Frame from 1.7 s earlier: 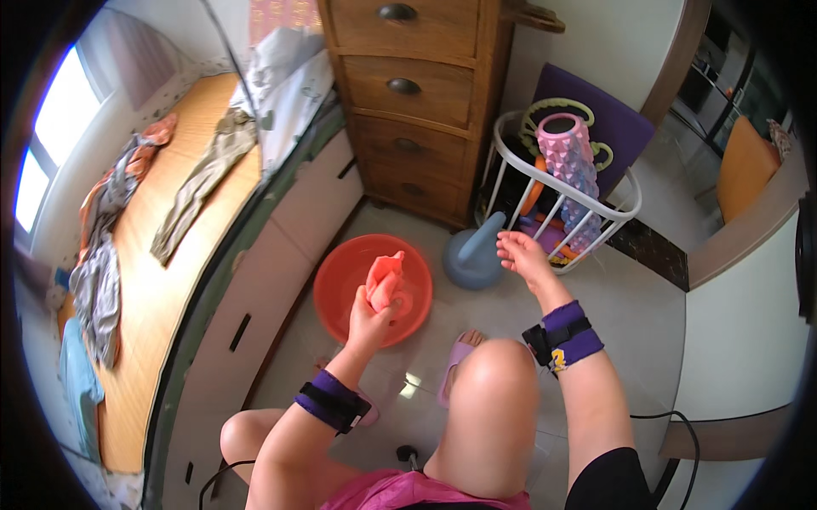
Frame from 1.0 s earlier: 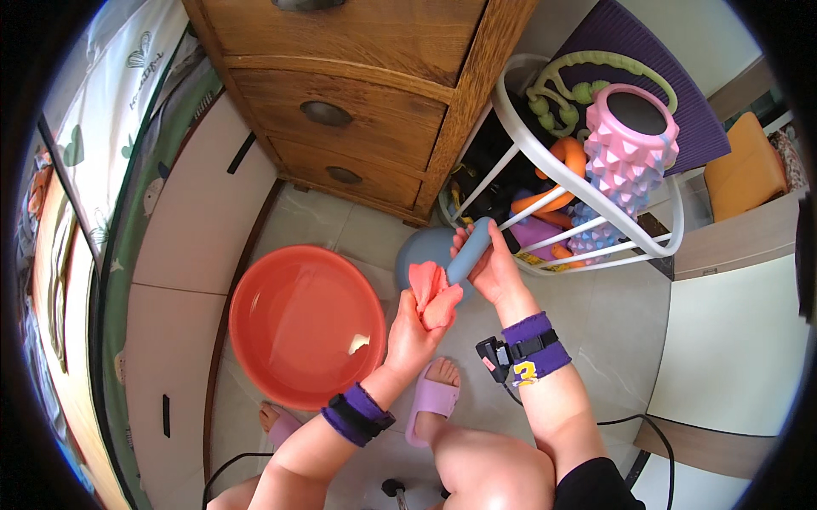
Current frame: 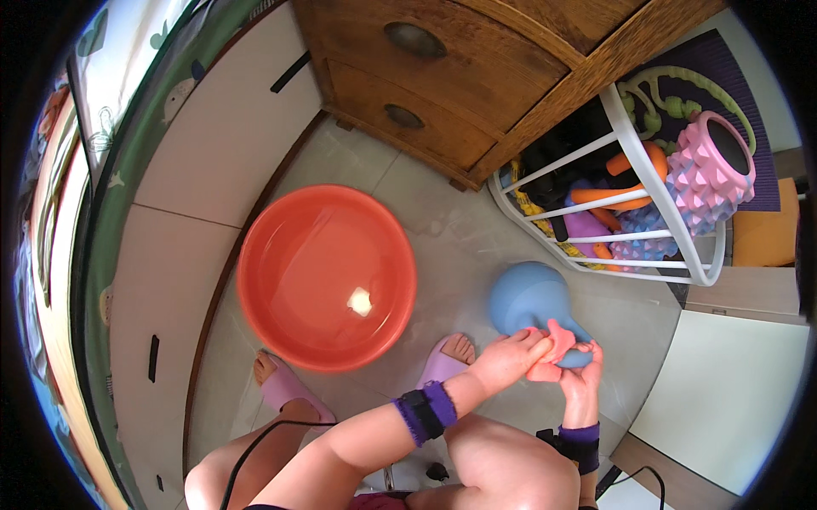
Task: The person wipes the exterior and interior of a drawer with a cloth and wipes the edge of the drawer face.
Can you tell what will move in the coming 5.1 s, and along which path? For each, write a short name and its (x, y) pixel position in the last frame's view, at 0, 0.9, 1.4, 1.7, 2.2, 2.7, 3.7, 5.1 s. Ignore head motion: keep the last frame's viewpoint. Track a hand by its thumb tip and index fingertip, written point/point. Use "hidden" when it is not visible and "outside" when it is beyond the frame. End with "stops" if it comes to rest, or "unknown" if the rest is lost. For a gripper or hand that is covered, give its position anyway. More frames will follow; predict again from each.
orange cleaning cloth: (550, 349) (232, 309) (239, 295) (254, 284) (305, 261) (320, 225) (169, 383) (133, 407)
red plastic basin: (327, 278) (322, 275) (320, 268) (338, 263) (394, 263) (403, 251) (390, 259) (390, 259)
left hand: (531, 363)/(542, 349) (234, 312)/(229, 292) (239, 294)/(240, 274) (252, 283)/(253, 259) (305, 261)/(309, 239) (321, 230)/(324, 211) (174, 393)/(167, 373) (141, 449)/(127, 431)
right hand: (593, 337)/(591, 346) (408, 269)/(416, 255) (402, 254)/(395, 254) (417, 265)/(412, 259) (480, 283)/(473, 276) (485, 289)/(477, 283) (198, 305)/(201, 299) (136, 415)/(133, 393)

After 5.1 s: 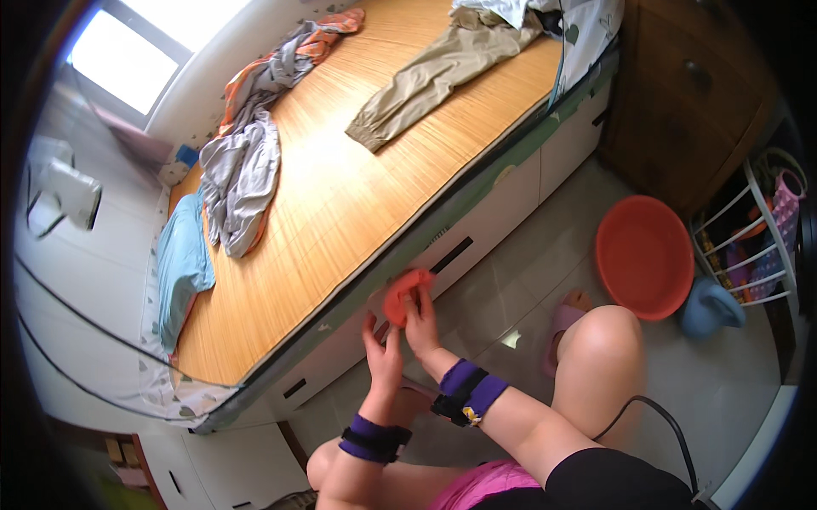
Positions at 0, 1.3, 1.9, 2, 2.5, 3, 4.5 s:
orange cleaning cloth: (406, 293) (450, 239) (511, 196) (509, 218) (487, 234) (530, 189) (465, 273)
left hand: (395, 326)/(378, 310) (416, 279)/(415, 263) (473, 227)/(476, 226) (479, 236)/(480, 237) (452, 259)/(457, 253) (487, 214)/(493, 215) (430, 294)/(437, 290)
right hand: (409, 299)/(412, 284) (424, 265)/(428, 251) (487, 210)/(508, 192) (485, 223)/(499, 210) (457, 253)/(473, 231) (502, 205)/(517, 186) (432, 299)/(454, 270)

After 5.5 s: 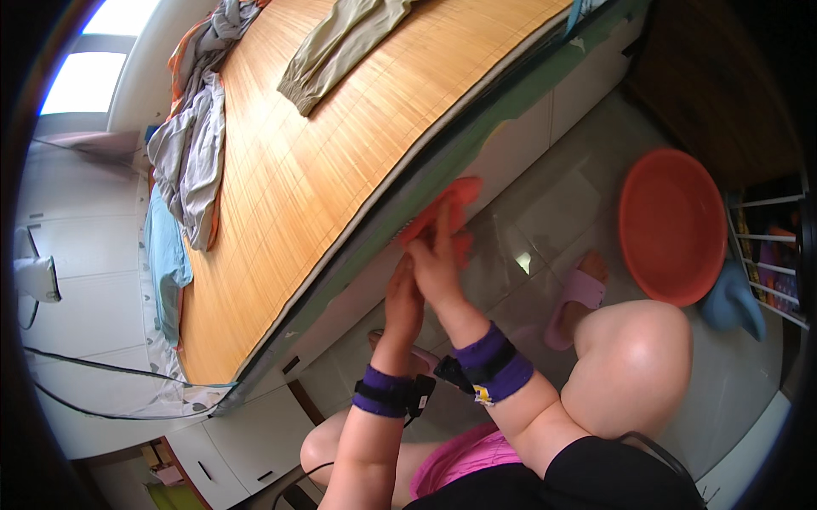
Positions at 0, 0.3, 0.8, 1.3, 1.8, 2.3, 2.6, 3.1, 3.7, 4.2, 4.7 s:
orange cleaning cloth: (446, 214) (427, 238) (347, 307) (401, 286) (364, 297) (398, 282) (431, 261) (468, 222) (442, 249) (485, 212) (475, 212)
left hand: (411, 272)/(417, 253) (397, 271)/(395, 250) (341, 338)/(335, 321) (375, 313)/(376, 300) (347, 329)/(343, 310) (380, 302)/(382, 290) (411, 281)/(414, 275) (440, 256)/(441, 246) (426, 272)/(424, 261) (465, 239)/(463, 226) (450, 246)/(452, 239)
right hand: (408, 250)/(438, 205) (386, 274)/(412, 225) (330, 347)/(345, 297) (384, 310)/(388, 284) (341, 325)/(343, 299) (387, 301)/(390, 282) (420, 267)/(428, 254) (457, 236)/(461, 228) (440, 246)/(440, 239) (468, 224)/(477, 210) (457, 218)/(465, 209)

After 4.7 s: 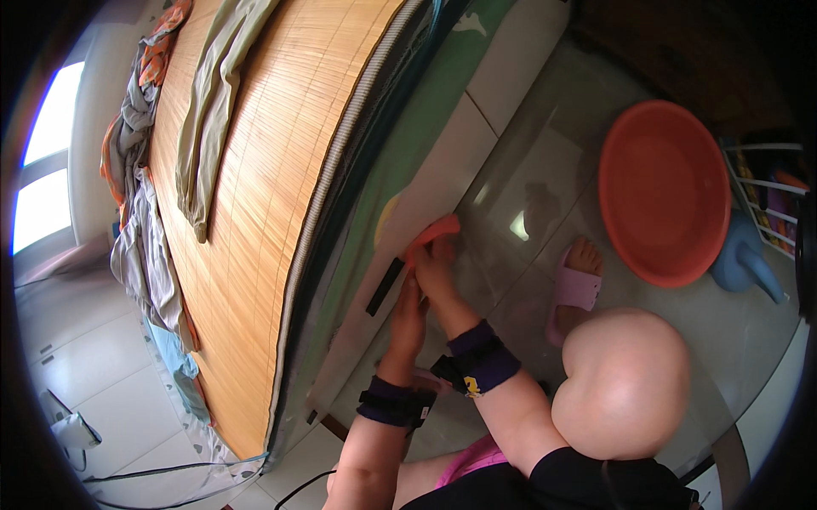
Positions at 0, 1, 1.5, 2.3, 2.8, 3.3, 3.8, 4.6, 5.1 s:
orange cleaning cloth: (433, 235) (459, 186) (434, 220) (485, 135) (457, 215) (411, 287) (434, 234) (410, 265) (383, 308)
left hand: (411, 287)/(416, 271) (412, 247)/(430, 229) (393, 283)/(411, 260) (433, 201)/(452, 182) (429, 244)/(443, 236) (395, 309)/(399, 299) (401, 293)/(417, 271) (386, 312)/(400, 294) (369, 347)/(382, 327)
right hand: (414, 250)/(422, 234) (427, 221)/(438, 185) (402, 259)/(411, 230) (451, 169)/(458, 137) (438, 234)/(446, 219) (398, 295)/(398, 295) (408, 271)/(413, 248) (391, 304)/(395, 276) (371, 343)/(371, 313)

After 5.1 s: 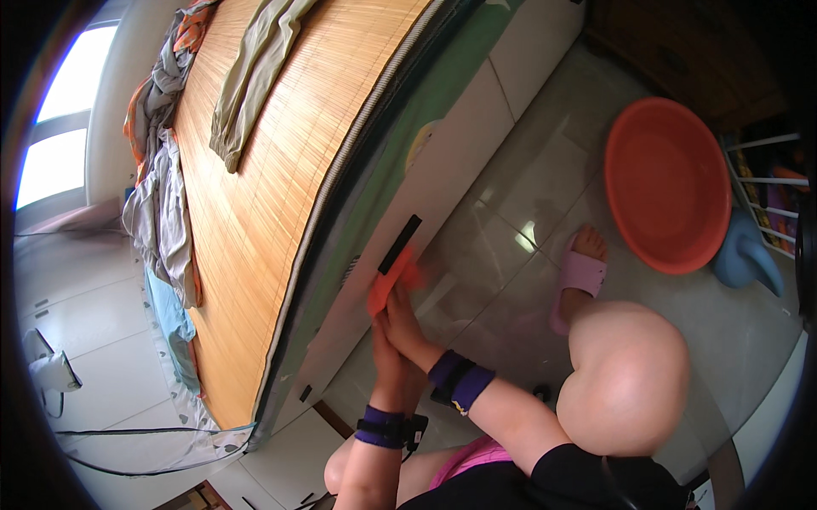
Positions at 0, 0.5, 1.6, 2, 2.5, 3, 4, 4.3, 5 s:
orange cleaning cloth: (393, 278) (366, 275) (368, 273) (362, 294) (323, 366) (348, 343) (340, 337) (377, 303) (336, 331)
left hand: (375, 315)/(389, 299) (354, 311)/(354, 280) (366, 319)/(353, 291) (353, 333)/(340, 300) (315, 387)/(308, 365) (352, 347)/(341, 336) (333, 356)/(325, 338) (371, 322)/(366, 310) (337, 353)/(325, 336)
right hand: (378, 313)/(381, 282) (352, 301)/(375, 266) (360, 287)/(371, 261) (344, 303)/(357, 273) (316, 377)/(311, 349) (351, 346)/(349, 329) (337, 341)/(334, 331) (377, 308)/(372, 304) (326, 336)/(330, 323)

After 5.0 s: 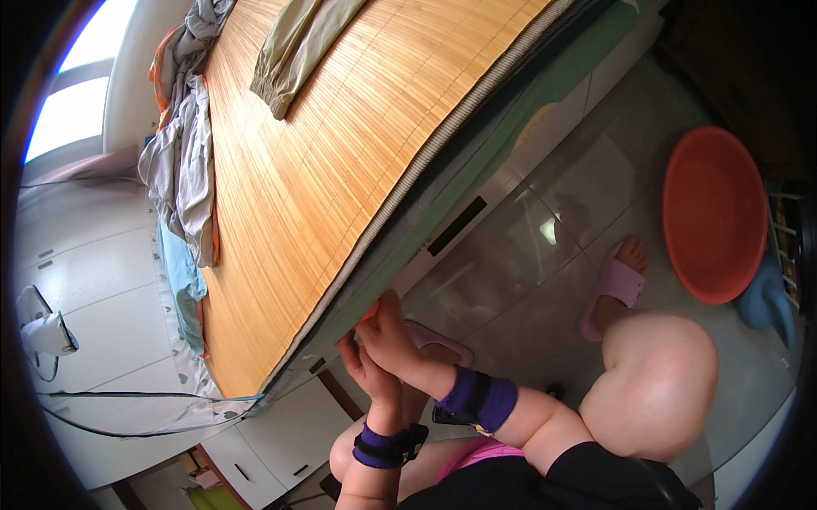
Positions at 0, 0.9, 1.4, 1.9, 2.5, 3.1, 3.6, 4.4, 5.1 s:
orange cleaning cloth: (370, 312) (438, 262) (509, 211) (477, 239) (443, 268) (520, 186) (576, 103) (543, 167) (475, 247)
left hand: (366, 336)/(355, 316) (431, 282)/(421, 264) (488, 237)/(489, 222) (423, 311)/(427, 300) (434, 290)/(434, 273) (514, 207)/(516, 200) (473, 197)/(504, 171) (490, 236)/(495, 227) (430, 245)/(439, 235)
right hand: (358, 317)/(364, 303) (431, 272)/(439, 254) (493, 228)/(496, 217) (425, 283)/(415, 286) (434, 275)/(431, 276) (511, 189)/(521, 187) (507, 143)/(552, 88) (523, 180)/(535, 163) (468, 227)/(456, 234)

